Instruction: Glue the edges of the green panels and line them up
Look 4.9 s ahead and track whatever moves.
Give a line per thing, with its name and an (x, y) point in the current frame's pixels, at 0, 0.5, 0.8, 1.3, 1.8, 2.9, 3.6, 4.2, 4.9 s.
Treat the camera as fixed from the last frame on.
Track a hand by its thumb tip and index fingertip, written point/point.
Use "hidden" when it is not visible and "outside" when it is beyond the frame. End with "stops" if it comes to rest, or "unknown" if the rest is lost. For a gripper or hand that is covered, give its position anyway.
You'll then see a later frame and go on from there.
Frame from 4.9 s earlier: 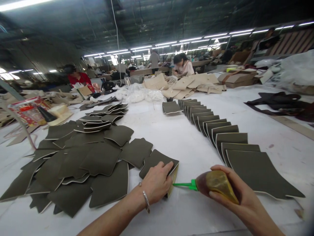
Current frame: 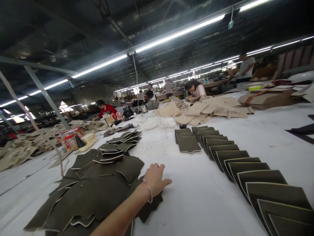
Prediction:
dark green panel: (146, 199) (145, 194) (139, 188) outside outside outside stops
left hand: (173, 183)/(169, 171) (139, 201)/(151, 178) (128, 180)/(135, 162) outside outside outside outside outside outside/(187, 235)

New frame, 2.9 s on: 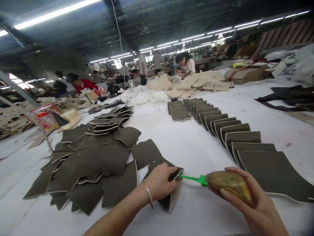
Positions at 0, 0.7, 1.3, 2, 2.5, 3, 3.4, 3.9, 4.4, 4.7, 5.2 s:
glue bottle with green nozzle: (226, 186) (224, 189) (227, 183) (224, 191) (223, 200) (225, 209) (225, 195) (226, 194) (226, 193) (225, 187) (222, 195)
left hand: (173, 181)/(177, 181) (176, 180)/(182, 178) (177, 180)/(184, 176) (176, 180)/(183, 171) (176, 181)/(182, 170) (175, 180)/(181, 168) (176, 181)/(182, 171) (174, 180)/(183, 168) stops
right hand: (222, 187)/(227, 171) (216, 191)/(222, 171) (221, 187)/(226, 170) (219, 194)/(222, 177) (219, 203)/(220, 184) (221, 208)/(221, 188) (220, 197)/(223, 181) (222, 192)/(226, 178) (221, 191)/(225, 178) (221, 187)/(226, 173) (217, 192)/(221, 179)

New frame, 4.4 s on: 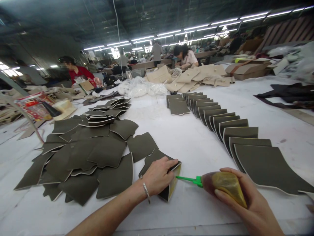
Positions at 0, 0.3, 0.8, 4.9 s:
glue bottle with green nozzle: (222, 186) (221, 180) (218, 187) (236, 172)
dark green panel: (160, 170) (160, 171) (159, 171) (181, 109)
dark green panel: (142, 146) (142, 146) (142, 146) (160, 168)
left hand: (170, 171)/(180, 161) (170, 171)/(180, 161) (170, 171)/(179, 160) (172, 180)/(177, 161)
right hand: (217, 184)/(222, 171) (217, 180)/(222, 167) (213, 184)/(218, 172) (244, 171)/(233, 160)

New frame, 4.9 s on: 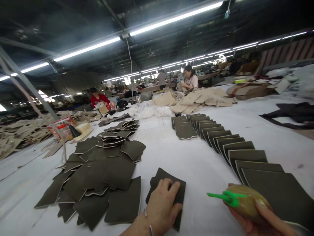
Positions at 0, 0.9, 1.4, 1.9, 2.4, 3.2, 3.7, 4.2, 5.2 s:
glue bottle with green nozzle: (245, 202) (239, 201) (239, 202) (227, 200) (219, 202) (218, 205) (218, 209) (218, 214) (220, 208)
dark green panel: (167, 193) (165, 191) (164, 188) (163, 187) (163, 187) (163, 189) stops
left hand: (179, 206)/(183, 186) (180, 208)/(177, 194) (181, 206)/(179, 194) (173, 191)/(179, 190) (175, 193)/(177, 192) (175, 195)/(180, 188) (175, 194)/(179, 185) stops
right hand: (252, 200)/(242, 188) (243, 200)/(233, 188) (244, 201)/(237, 188) (221, 198)/(228, 185) (210, 200)/(217, 185) (211, 201)/(217, 188) (209, 209)/(216, 196) (209, 217)/(215, 200) (212, 207)/(218, 192)

